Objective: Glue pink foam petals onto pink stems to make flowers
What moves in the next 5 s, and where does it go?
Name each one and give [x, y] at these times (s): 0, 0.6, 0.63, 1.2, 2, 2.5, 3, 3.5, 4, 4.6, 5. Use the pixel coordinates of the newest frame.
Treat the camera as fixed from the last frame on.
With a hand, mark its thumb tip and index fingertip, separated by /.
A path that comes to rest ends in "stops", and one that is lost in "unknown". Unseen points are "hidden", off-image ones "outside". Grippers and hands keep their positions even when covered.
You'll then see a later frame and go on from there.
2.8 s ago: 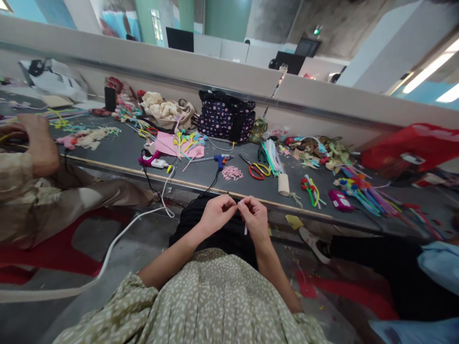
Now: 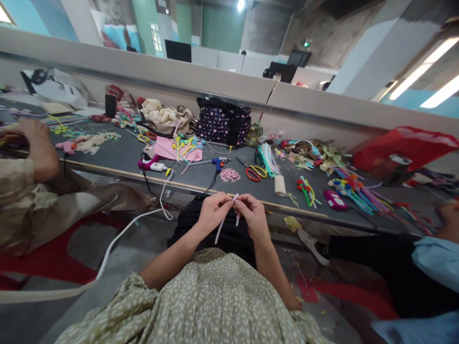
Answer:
pale pink pipe cleaner stem: [230, 204] [225, 215] [225, 216] [225, 215] [235, 201] [236, 201] [230, 215] [228, 214] [226, 217] [235, 201] [235, 201]

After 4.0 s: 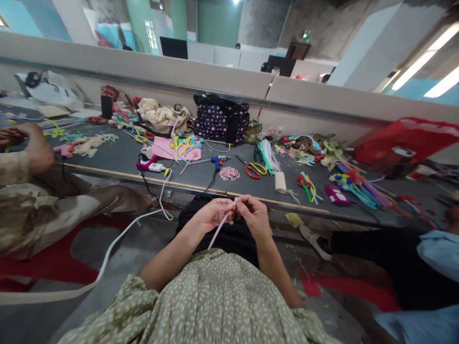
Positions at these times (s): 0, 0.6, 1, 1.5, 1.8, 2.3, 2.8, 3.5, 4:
pale pink pipe cleaner stem: [225, 217] [234, 201] [234, 200] [225, 218] [223, 221] [224, 218] [235, 204] [234, 200] [234, 199]

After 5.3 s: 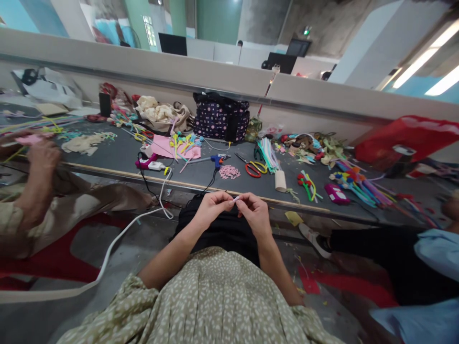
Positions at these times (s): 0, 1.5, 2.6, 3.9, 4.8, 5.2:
pale pink pipe cleaner stem: [234, 201] [234, 198] [221, 218] [235, 199] [224, 219] [224, 220]

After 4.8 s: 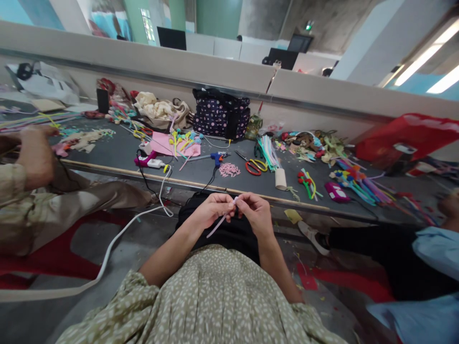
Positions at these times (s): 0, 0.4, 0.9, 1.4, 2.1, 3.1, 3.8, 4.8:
pale pink pipe cleaner stem: [224, 217] [224, 218] [235, 199] [234, 198] [223, 216] [235, 198] [224, 214] [235, 198]

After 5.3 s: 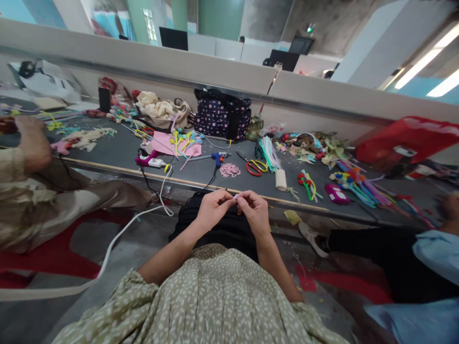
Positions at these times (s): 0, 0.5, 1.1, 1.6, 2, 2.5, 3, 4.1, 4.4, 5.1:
pale pink pipe cleaner stem: [235, 198] [225, 213] [225, 217] [237, 200] [234, 198] [236, 200] [226, 216] [234, 195] [234, 193] [227, 213]

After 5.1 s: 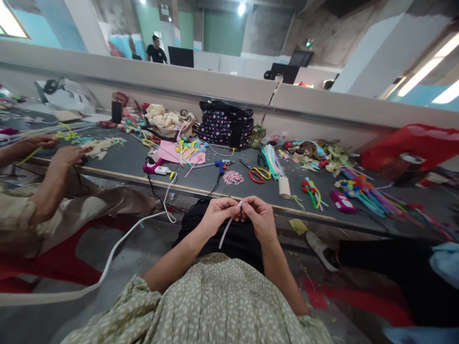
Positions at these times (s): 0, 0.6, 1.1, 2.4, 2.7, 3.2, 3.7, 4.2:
pale pink pipe cleaner stem: [231, 220] [227, 223] [224, 215] [228, 219] [230, 220] [228, 221] [231, 214] [237, 200]
left hand: [242, 208]/[241, 211] [240, 208]/[238, 212] [236, 202]/[233, 205] [236, 205]/[233, 207] [238, 206]/[235, 206] [237, 205]/[236, 209] [240, 206]/[236, 206] [239, 204]/[239, 207]
right hand: [243, 204]/[242, 206] [241, 203]/[241, 206] [248, 195]/[243, 197] [242, 197]/[238, 199] stops

